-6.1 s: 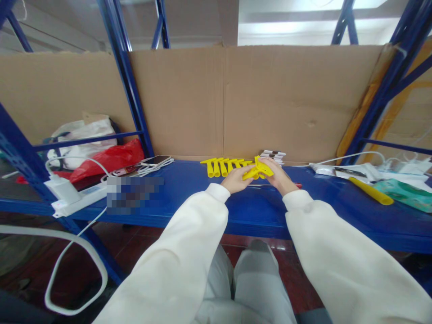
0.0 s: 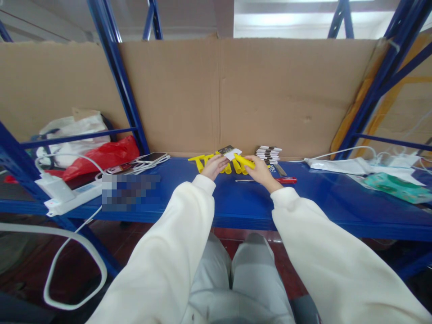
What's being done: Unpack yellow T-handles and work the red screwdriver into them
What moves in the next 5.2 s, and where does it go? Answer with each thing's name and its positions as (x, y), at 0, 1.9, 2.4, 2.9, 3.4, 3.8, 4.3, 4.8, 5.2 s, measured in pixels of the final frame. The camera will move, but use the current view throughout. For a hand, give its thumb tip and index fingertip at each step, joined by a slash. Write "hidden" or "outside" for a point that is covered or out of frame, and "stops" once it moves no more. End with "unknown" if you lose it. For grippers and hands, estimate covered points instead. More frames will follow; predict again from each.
yellow T-handle: (240, 160) hidden (222, 157) (213, 160) (207, 161) (209, 158) (221, 163) stops
black and white cardboard sleeve: (229, 152) (231, 162) (230, 161) (230, 158) (230, 168) (253, 151) (268, 141) (265, 148) (268, 146)
right hand: (245, 166)/(241, 159) (240, 159)/(245, 165) (242, 158)/(245, 162) (240, 162)/(243, 163) (238, 165)/(242, 167) (258, 151)/(261, 147) (275, 140)/(277, 139) (273, 146)/(276, 144) (284, 146)/(289, 140)

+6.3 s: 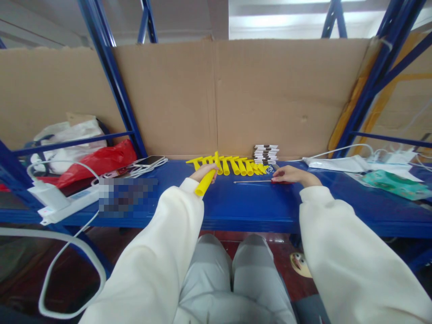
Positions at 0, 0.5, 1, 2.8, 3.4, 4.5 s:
red screwdriver: (271, 181) (271, 180) (270, 179) (268, 177) (268, 176) (265, 166)
right hand: (268, 181)/(272, 181) (269, 184)/(272, 182) (268, 184)/(272, 182) (268, 182)/(270, 177) (270, 179)/(271, 175) (266, 169)/(269, 166)

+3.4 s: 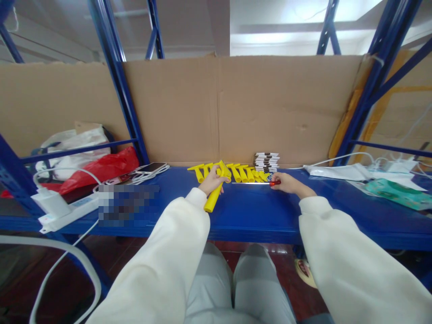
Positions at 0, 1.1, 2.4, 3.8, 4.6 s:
red screwdriver: (270, 184) (267, 174) stops
right hand: (271, 187)/(273, 183) (267, 176)/(270, 174) (268, 177)/(271, 174) (267, 178)/(272, 176) (269, 180)/(272, 177)

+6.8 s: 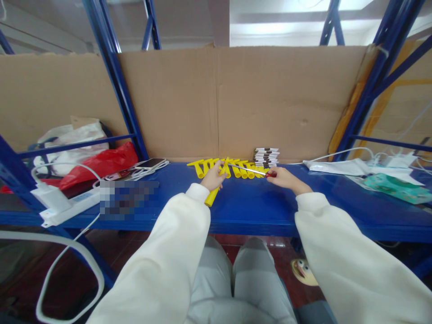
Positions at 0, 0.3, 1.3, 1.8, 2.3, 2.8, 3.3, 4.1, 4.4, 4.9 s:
red screwdriver: (266, 175) (266, 176) (266, 176) (266, 176) (266, 176) (266, 177) (260, 184) (263, 183) stops
right hand: (267, 178)/(269, 177) (266, 179)/(270, 177) (266, 179)/(269, 179) (265, 179)/(269, 178) (267, 180)/(268, 179) (269, 181)/(268, 181) (263, 186)/(258, 184) (231, 166)/(232, 167) (232, 166)/(233, 167) (238, 166)/(237, 167)

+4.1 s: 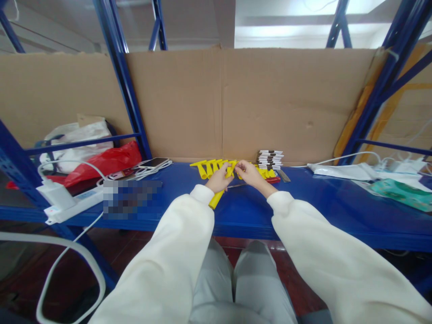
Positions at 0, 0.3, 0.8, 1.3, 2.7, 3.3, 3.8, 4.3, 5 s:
yellow T-handle: (221, 186) (221, 187) (220, 186) (220, 187) hidden (255, 175) (249, 178) (244, 183) (245, 183)
small yellow clamp plate: (234, 168) (234, 168) (237, 168) (276, 176) hidden hidden hidden (274, 175) (274, 175)
thin metal blade: hidden hidden hidden hidden hidden hidden (269, 165) (290, 167) hidden
right hand: (234, 167)/(235, 169) (235, 168)/(236, 169) (241, 167)/(240, 169) (282, 177)/(282, 180) (273, 180)/(271, 181) (278, 172)/(272, 172) (271, 166)/(277, 170) (287, 171)/(285, 171) (271, 166)/(270, 169)

